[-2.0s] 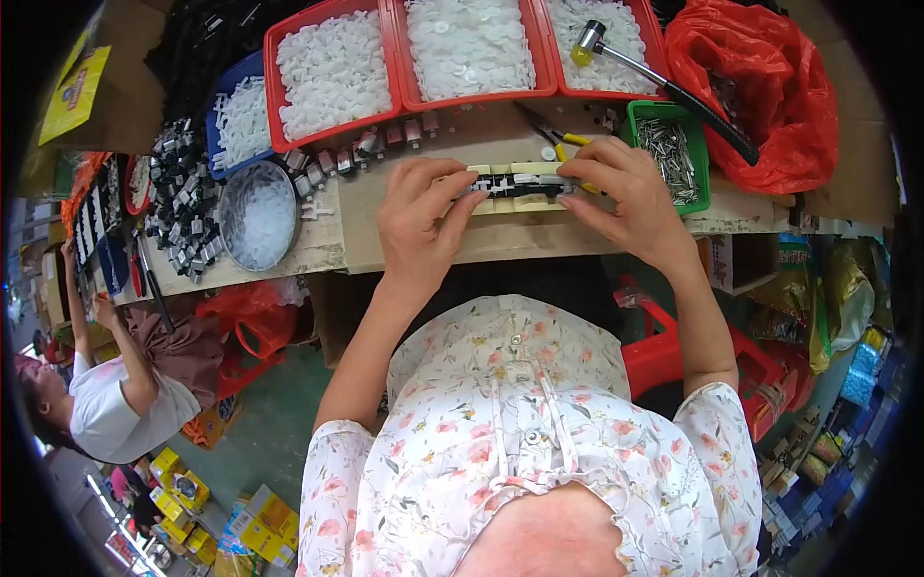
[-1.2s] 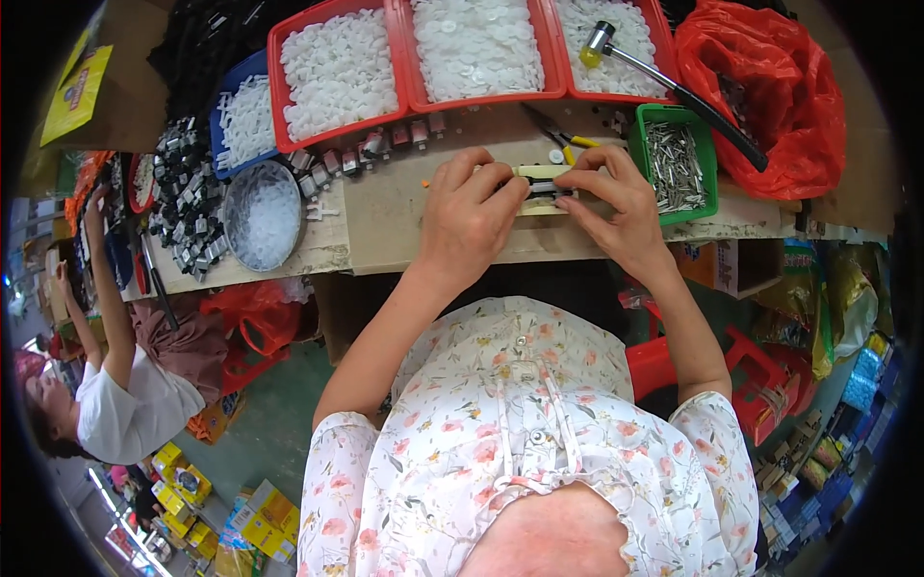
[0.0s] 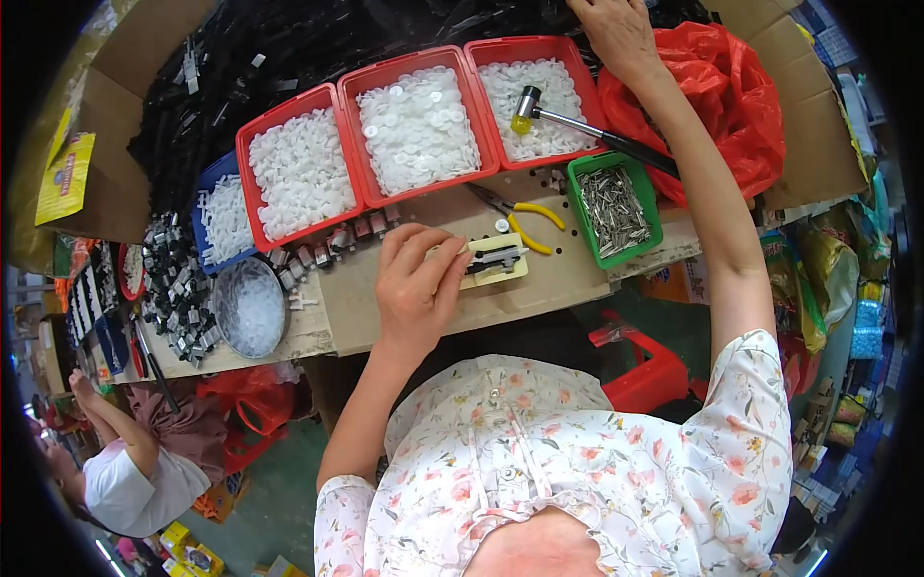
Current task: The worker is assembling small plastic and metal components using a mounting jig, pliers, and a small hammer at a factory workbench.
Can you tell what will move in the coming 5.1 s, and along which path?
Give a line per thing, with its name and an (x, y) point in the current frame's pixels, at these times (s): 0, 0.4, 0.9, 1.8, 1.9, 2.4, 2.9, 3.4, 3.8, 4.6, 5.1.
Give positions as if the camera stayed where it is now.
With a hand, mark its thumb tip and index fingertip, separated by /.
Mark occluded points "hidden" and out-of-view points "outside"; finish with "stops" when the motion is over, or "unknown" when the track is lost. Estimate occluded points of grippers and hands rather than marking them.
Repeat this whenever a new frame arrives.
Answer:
small hammer with yellow and black head: (603, 137) (603, 137) (603, 137) (603, 137) (603, 137) (610, 130) (591, 265) (584, 251) (519, 267) (565, 268) (619, 277)
black gearbox housing with motor and gears: (481, 261) (469, 264) (469, 264) (464, 270) (472, 268) (474, 262) (473, 265) (471, 262) (463, 261) (465, 262) (472, 263)
black plastic housing cover: hidden (511, 128) (483, 240) (465, 261) (471, 261) (472, 256) (471, 258) (469, 254) (462, 255) (466, 255) (473, 256)
left hand: (462, 254)/(459, 241) (441, 226)/(416, 182) (433, 251)/(427, 218) (455, 282)/(449, 258) (469, 286)/(463, 264) (459, 288)/(461, 260) (459, 273)/(461, 259) (475, 300)/(468, 261) (485, 306)/(479, 268) (460, 307)/(456, 281) (477, 287)/(476, 267)
right hand: (587, 18)/(584, 11) (531, 135)/(520, 117) (502, 264)/(487, 223) (479, 276)/(469, 244) (482, 275)/(470, 242) (592, 124)/(592, 112) (583, 265)/(562, 233) (564, 244)/(537, 205) (507, 259)/(473, 233) (548, 262)/(526, 233) (598, 268)/(586, 238)

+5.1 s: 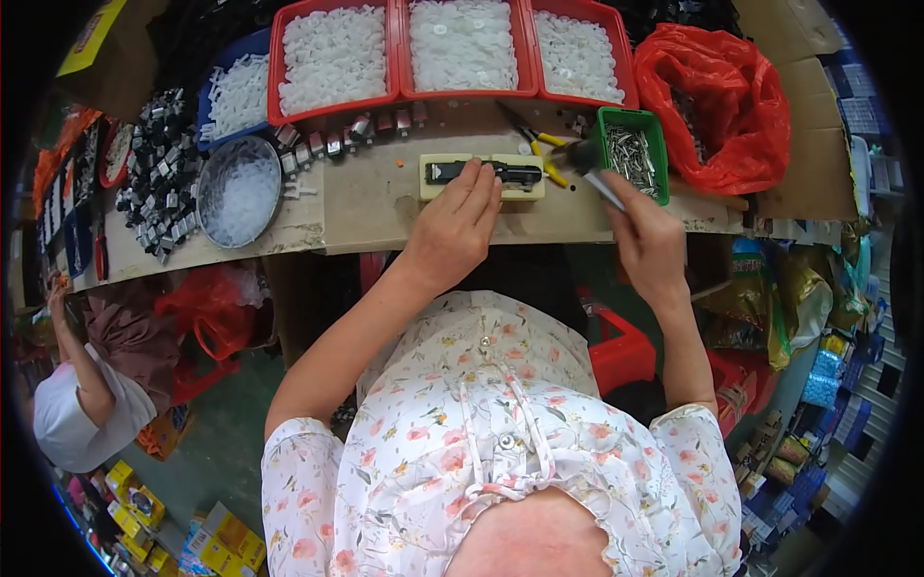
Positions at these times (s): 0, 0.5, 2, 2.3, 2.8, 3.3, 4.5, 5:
small hammer with yellow and black head: (632, 216) (595, 209) (633, 92) stops
yellow-handled pliers: (531, 136) (531, 136) (554, 134) (552, 128) (549, 142) (544, 185) (525, 188) (517, 176)
black gearbox housing with motor and gears: (491, 176) (488, 172) (424, 127) (434, 128) (465, 142) (455, 223) (442, 188) (436, 185)
black plastic housing cover: (491, 172) (488, 168) (428, 126) (435, 128) (465, 139) (453, 221) (440, 186) (434, 182)
left hand: (488, 204)/(493, 182) (488, 205)/(492, 181) (411, 89)/(424, 87) (441, 93)/(450, 83) (480, 152)/(477, 101) (473, 168)/(497, 217) (468, 190)/(474, 165) (466, 191)/(461, 153)
right hand: (610, 208)/(604, 176) (589, 208)/(574, 180) (574, 164)/(569, 142) (575, 159)/(553, 141) (571, 165)/(558, 154) (566, 197)/(568, 190) (553, 209)/(550, 196) (557, 206)/(536, 176)

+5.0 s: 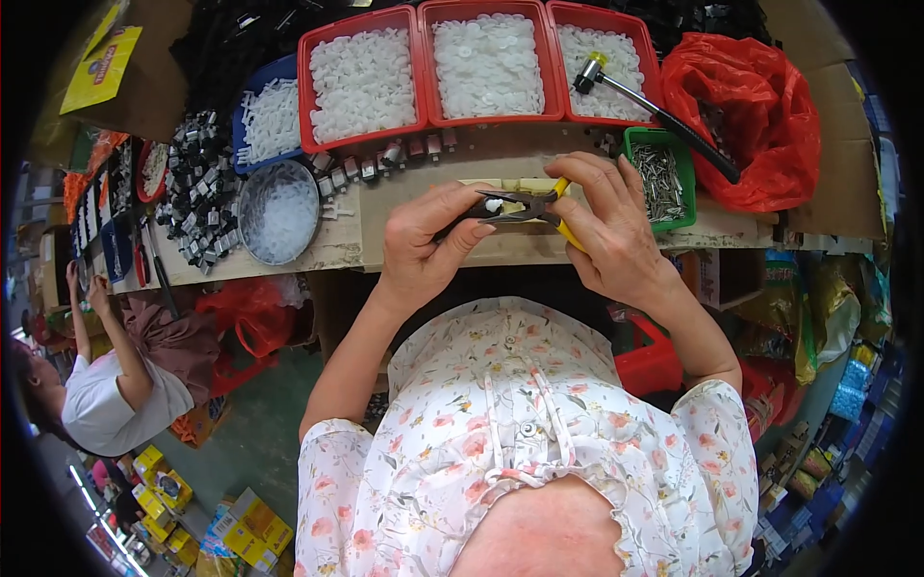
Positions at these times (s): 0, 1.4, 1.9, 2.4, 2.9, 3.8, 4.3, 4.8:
yellow-handled pliers: (541, 206) (514, 210) (552, 147) stops
black gearbox housing with motor and gears: (463, 219) (423, 262) hidden hidden hidden hidden hidden hidden
black plastic housing cover: (462, 216) (421, 261) hidden hidden hidden hidden hidden hidden
black plastic housing shell: hidden hidden hidden hidden hidden (532, 169) (514, 198) (510, 198)
left hand: (492, 226)/(487, 186) (435, 266)/(434, 251) (405, 164)/(405, 153) outside outside (502, 165)/(515, 155) (399, 162)/(386, 144) (392, 158)/(393, 143)
right hand: (581, 234)/(559, 207) (554, 232)/(537, 213) (579, 169)/(565, 145) (578, 173)/(564, 147) (581, 174)/(565, 146) (555, 157)/(533, 115) (541, 217)/(530, 199) (531, 217)/(517, 201)

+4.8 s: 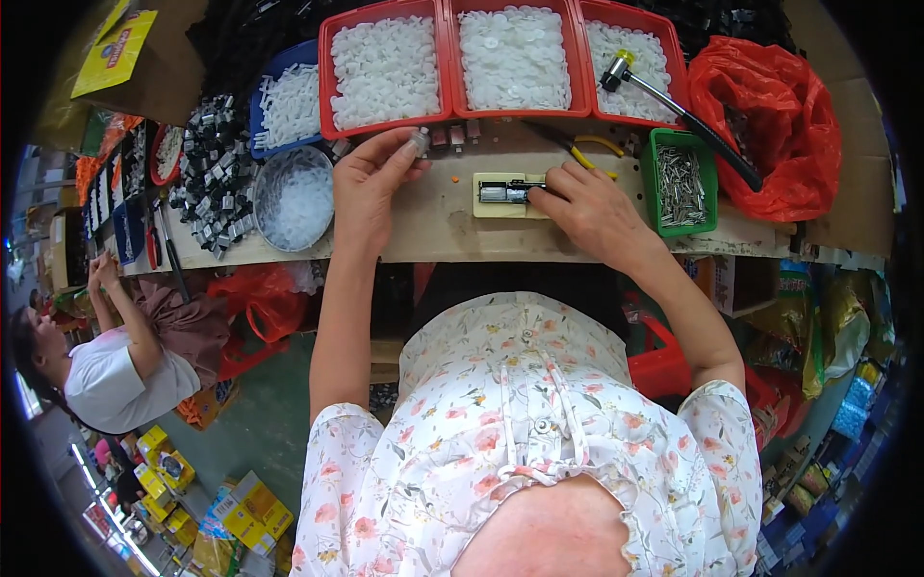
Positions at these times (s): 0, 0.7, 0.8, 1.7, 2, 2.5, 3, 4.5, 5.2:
small silver motor: (419, 143) (496, 188) stops
left hand: (414, 148)/(415, 133) (494, 206)/(492, 162) (491, 205)/(492, 161) (489, 219)/(491, 195) (469, 205)/(472, 178) (417, 97)/(410, 90) (404, 97)/(401, 92) (536, 196)/(540, 182) (535, 193)/(541, 181)
right hand: (553, 213)/(539, 197) (516, 204)/(508, 173) (515, 204)/(507, 173) (514, 204)/(511, 182) (634, 168)/(637, 149) (677, 175)/(681, 169) (672, 167)/(678, 162) (578, 201)/(582, 195) (565, 196)/(572, 185)

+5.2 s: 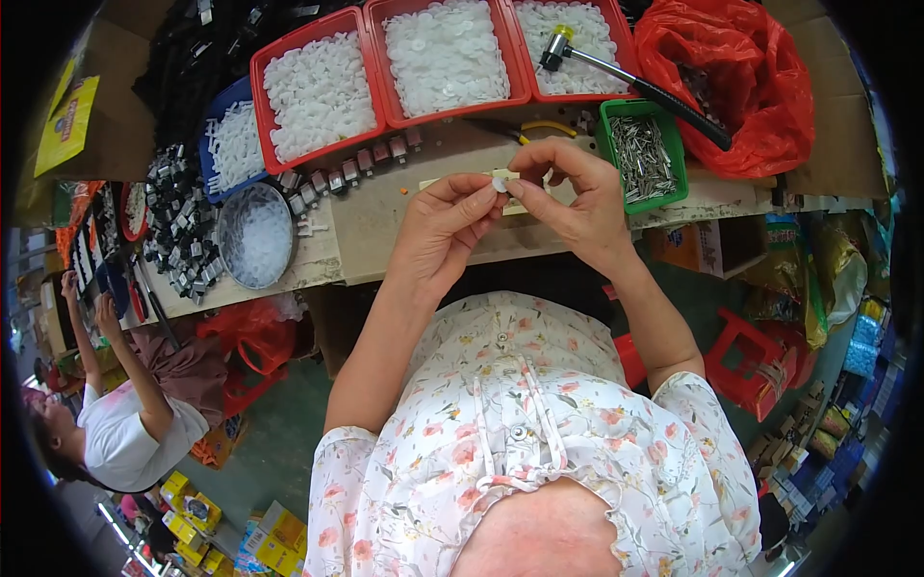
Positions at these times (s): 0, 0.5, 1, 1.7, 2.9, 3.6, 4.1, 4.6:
small white plastic gear: (500, 183) (471, 202) (468, 196) (458, 196) (466, 196) stops
flat white plastic gear: hidden hidden hidden hidden hidden (500, 166) (487, 186) (496, 200)
short metal axle pin: (507, 183) (471, 197) (470, 193) hidden hidden hidden hidden hidden
short metal axle pin: hidden hidden hidden hidden hidden (512, 163) (494, 181) (490, 188)
left hand: (484, 193)/(488, 179) (471, 215)/(460, 194) (464, 221)/(455, 190) (470, 223)/(467, 201) (417, 97)/(425, 87) (494, 169)/(496, 161) (480, 182)/(484, 179) (492, 199)/(491, 183)
right hand: (514, 191)/(520, 178) (488, 198)/(486, 186) (485, 192)/(482, 180) (489, 189)/(485, 178) (640, 136)/(648, 132) (520, 158)/(521, 149) (506, 177)/(506, 168) (508, 180)/(503, 178)

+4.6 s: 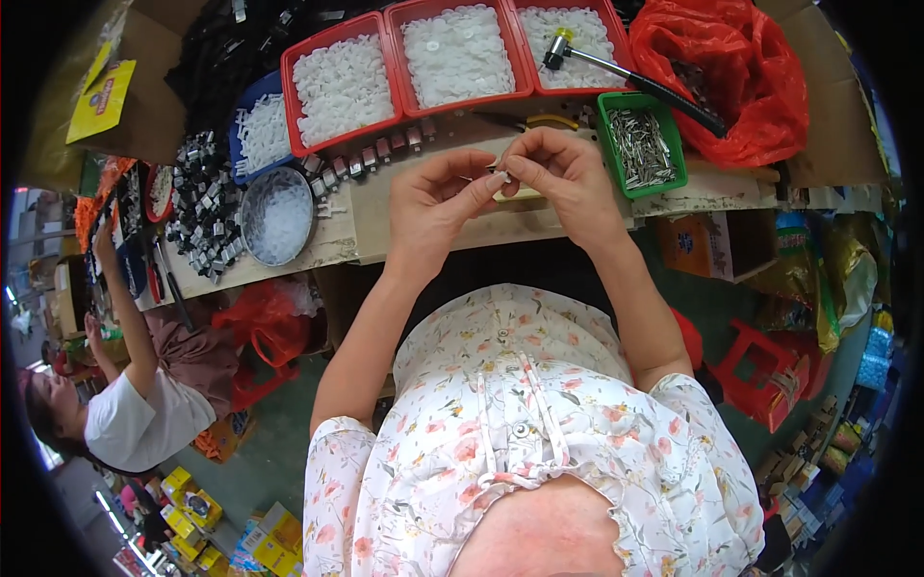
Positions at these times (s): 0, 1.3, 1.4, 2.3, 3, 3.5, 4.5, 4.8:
black plastic housing shell: hidden (481, 177) (480, 176) (486, 166) (519, 145) stops
flat white plastic gear: (500, 176) (479, 179) (478, 179) (485, 180) (485, 180) (485, 180) hidden hidden
left hand: (496, 177)/(496, 165) (456, 212)/(445, 183) (458, 211)/(448, 184) (464, 189)/(463, 168) (561, 85)/(567, 79) (567, 80)/(566, 76) (559, 118)/(558, 113) (549, 128)/(548, 116)
right hand: (511, 161)/(507, 161) (499, 182)/(500, 173) (502, 184)/(504, 175) (590, 154)/(589, 139) (624, 139)/(631, 136) (627, 138)/(635, 138) (582, 113)/(587, 105) (575, 125)/(580, 110)

